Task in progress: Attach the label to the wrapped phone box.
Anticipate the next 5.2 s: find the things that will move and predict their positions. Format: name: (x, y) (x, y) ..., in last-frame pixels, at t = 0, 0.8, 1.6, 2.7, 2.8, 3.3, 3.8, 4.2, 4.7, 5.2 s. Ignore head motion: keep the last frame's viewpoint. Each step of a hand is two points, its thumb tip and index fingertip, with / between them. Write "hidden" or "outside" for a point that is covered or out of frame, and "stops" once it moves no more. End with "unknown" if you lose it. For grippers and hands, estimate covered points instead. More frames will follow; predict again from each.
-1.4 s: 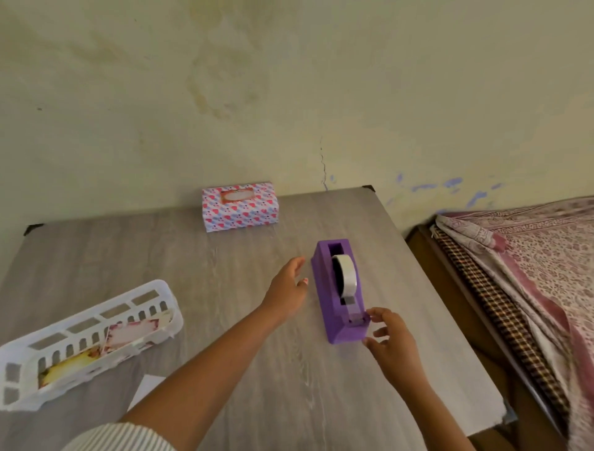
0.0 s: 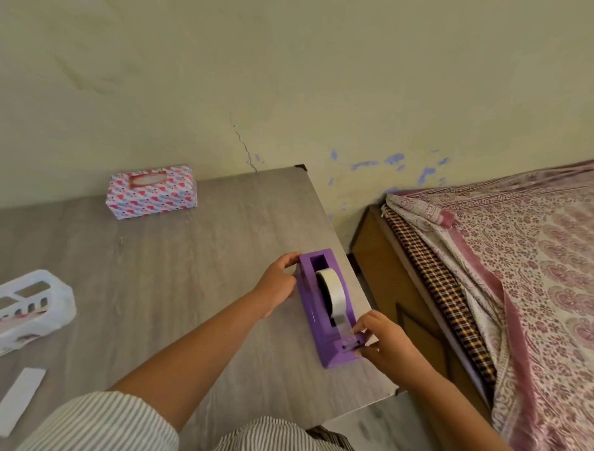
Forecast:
purple tape dispenser: (330, 308) (306, 288) (306, 288) (306, 288) (306, 288) (306, 288) (306, 288) hidden hidden hidden
white plastic basket with labels: (28, 311) (28, 311) (11, 302) outside outside stops
white label backing paper: (19, 401) (19, 401) (19, 401) hidden hidden (21, 400) outside outside outside outside
left hand: (298, 274)/(306, 253) outside outside outside outside outside outside outside outside outside
right hand: (353, 349)/(348, 335) (43, 349)/(61, 335) (7, 296)/(10, 286) (13, 225)/(31, 210) (17, 239)/(47, 217) (11, 397)/(27, 358) outside outside outside outside

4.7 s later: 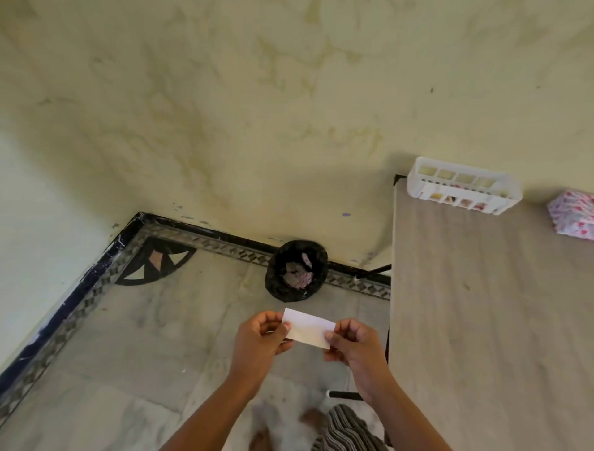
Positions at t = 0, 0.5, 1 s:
white label backing paper: (308, 328) (298, 270) (302, 283)
left hand: (288, 325)/(286, 320) (283, 263)/(285, 260) (284, 293)/(290, 280)
right hand: (327, 337)/(330, 335) (310, 276)/(311, 274) (307, 287)/(310, 285)

